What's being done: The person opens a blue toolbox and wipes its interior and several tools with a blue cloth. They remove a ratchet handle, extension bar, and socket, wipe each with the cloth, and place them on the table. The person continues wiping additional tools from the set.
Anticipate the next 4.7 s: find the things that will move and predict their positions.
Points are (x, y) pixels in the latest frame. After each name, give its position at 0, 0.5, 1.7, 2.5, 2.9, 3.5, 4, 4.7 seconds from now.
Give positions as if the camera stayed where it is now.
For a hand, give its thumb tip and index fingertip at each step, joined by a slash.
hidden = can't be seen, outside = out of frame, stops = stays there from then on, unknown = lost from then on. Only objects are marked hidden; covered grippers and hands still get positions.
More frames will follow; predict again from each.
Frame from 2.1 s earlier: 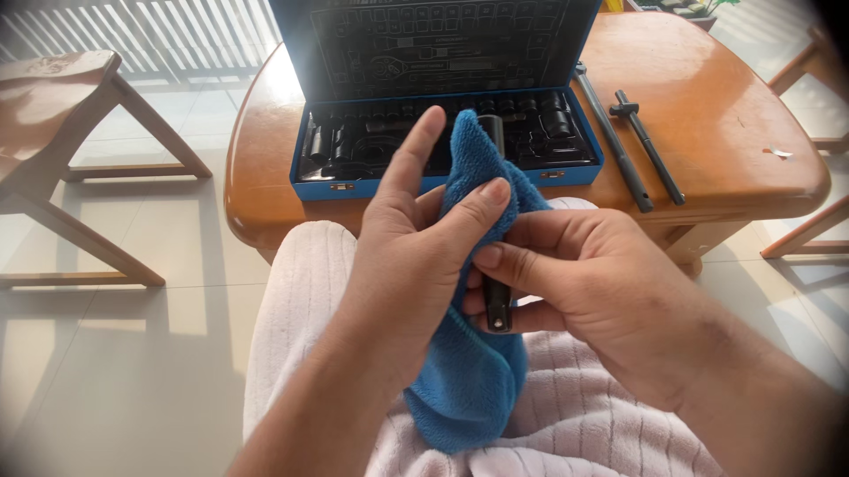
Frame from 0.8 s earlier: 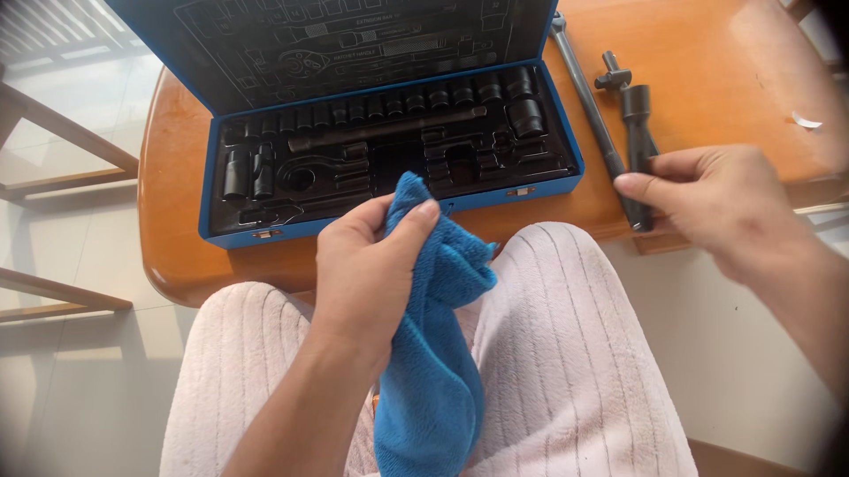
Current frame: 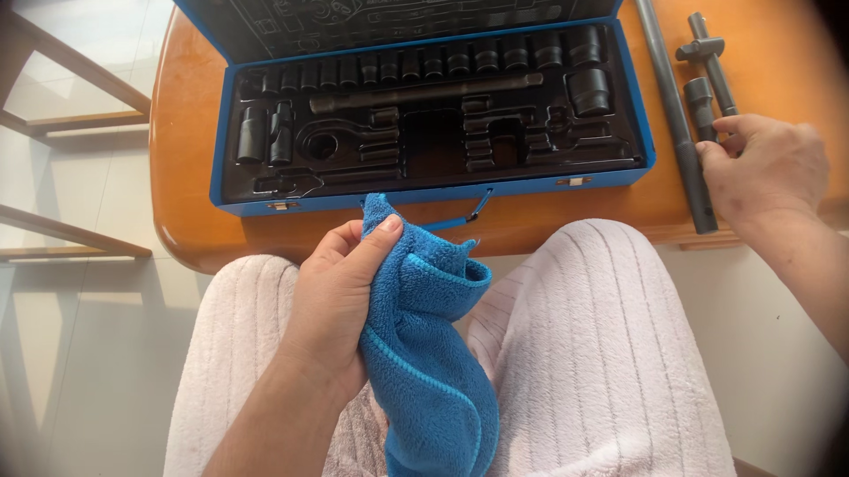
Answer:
blue microfiber cloth: (424, 338) (397, 350) (340, 215) (413, 327) (396, 322) (415, 298) (474, 350) (474, 464)
short black extension bar: (704, 126) (730, 136) stops
long black extension bar: (426, 93) (412, 106) (262, 415) outside outside outside outside (412, 467)
left hand: (389, 220)/(396, 229) (344, 236)/(371, 253) (254, 190)/(289, 157) (315, 227)/(347, 197) (287, 175)/(350, 195) (307, 169)/(363, 205) (405, 262)/(445, 301) (463, 377)/(488, 358)
right hand: (712, 146)/(726, 135) (478, 116)/(479, 100) (370, 322)/(365, 314) (513, 441)/(447, 450) (464, 436)/(421, 459) (445, 438)/(396, 440) (451, 422)/(414, 442) (476, 255)/(450, 262)

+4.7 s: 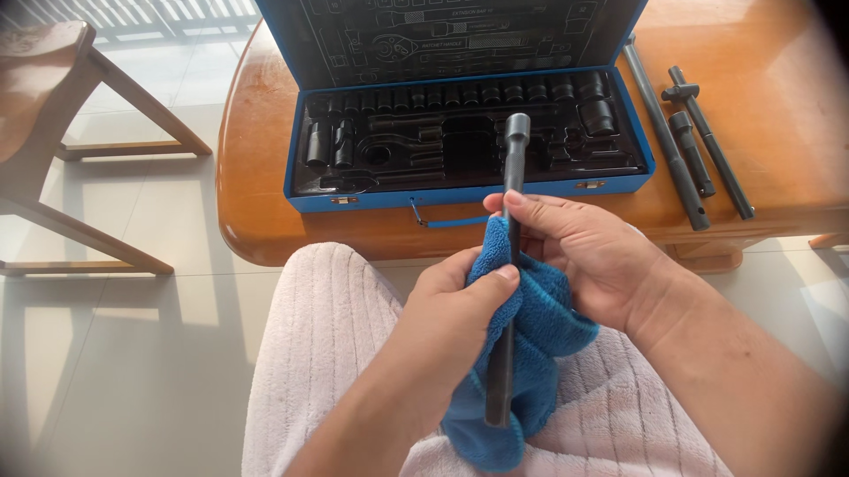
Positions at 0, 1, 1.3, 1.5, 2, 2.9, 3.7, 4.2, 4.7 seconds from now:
blue microfiber cloth: (520, 344) (499, 270) (509, 332) (524, 353) (523, 363) (487, 235) (488, 267) (465, 255) (470, 244)
long black extension bar: (508, 265) (523, 233) (528, 237) (533, 240) (510, 261) (539, 251) (544, 305) (533, 304) (539, 309)
left hand: (514, 268)/(525, 271) (539, 275)/(537, 238) (501, 282)/(480, 292) (495, 262)/(516, 301) (513, 291)/(505, 324) (459, 182)/(493, 197) (390, 183)/(457, 191) (389, 172)/(425, 183) (392, 165)/(428, 170)
right hand: (515, 193)/(490, 207) (540, 202)/(523, 199) (547, 204)/(527, 191) (557, 199)/(528, 183) (519, 213)/(506, 216) (527, 251)/(511, 244) (545, 288)/(576, 343) (520, 322)/(493, 312) (522, 313)/(493, 307)

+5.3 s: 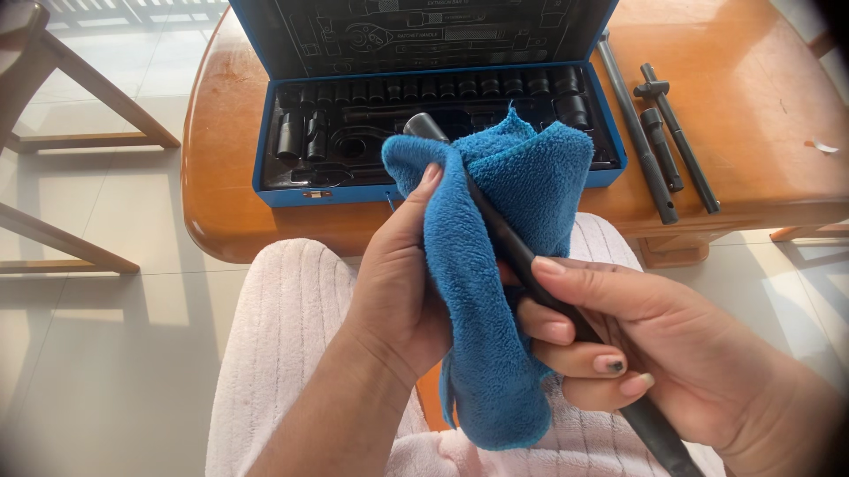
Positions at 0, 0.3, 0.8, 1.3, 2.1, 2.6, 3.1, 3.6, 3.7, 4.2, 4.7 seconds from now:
blue microfiber cloth: (488, 258) (491, 258) (430, 241) (441, 218) (444, 179) (422, 198) (419, 225) (446, 171) (447, 171) (453, 157) (438, 166)
long black extension bar: (544, 285) (538, 291) (540, 268) (528, 283) (522, 291) (507, 286) (504, 270) (506, 294) (503, 276) stops
left hand: (431, 157)/(482, 192) (428, 150)/(474, 195) (410, 149)/(422, 162) (373, 123)/(409, 143) (374, 109)/(398, 115) (355, 109)/(380, 125) (359, 121)/(377, 139) (393, 88)/(401, 111) (392, 79)/(396, 105) (391, 66)/(400, 89) (346, 73)/(387, 99)
right hand: (546, 261)/(549, 313) (521, 300)/(499, 288) (529, 302)/(532, 268) (550, 284)/(505, 304) (530, 260)/(465, 314) (506, 286)/(484, 315) (501, 290)/(504, 320) (511, 274)/(478, 330) (489, 301)/(486, 309) (512, 278)/(476, 327) (523, 278)/(491, 319)

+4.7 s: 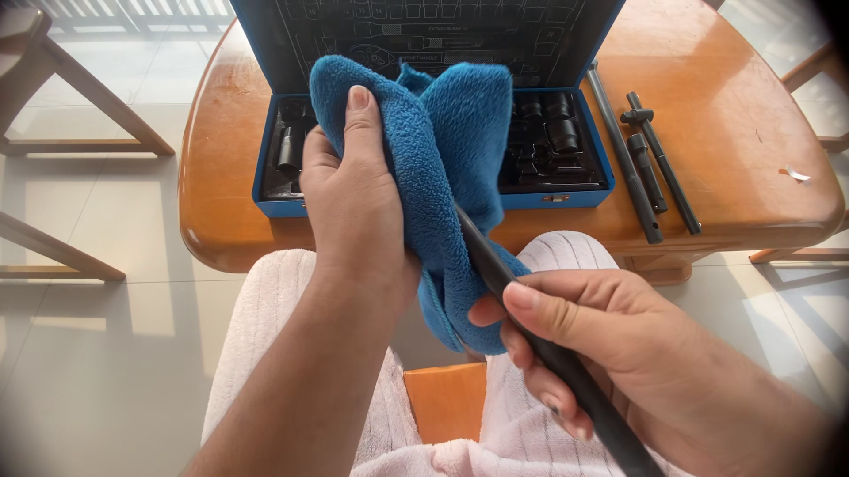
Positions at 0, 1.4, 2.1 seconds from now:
blue microfiber cloth: (440, 179) (537, 269) (491, 331)
long black extension bar: (504, 289) (527, 201) (538, 190)
left hand: (356, 88)/(393, 114) (552, 214)/(532, 237) (485, 211)/(502, 267)
right hand: (521, 290)/(489, 329) (559, 137)/(525, 162) (588, 129)/(579, 92)

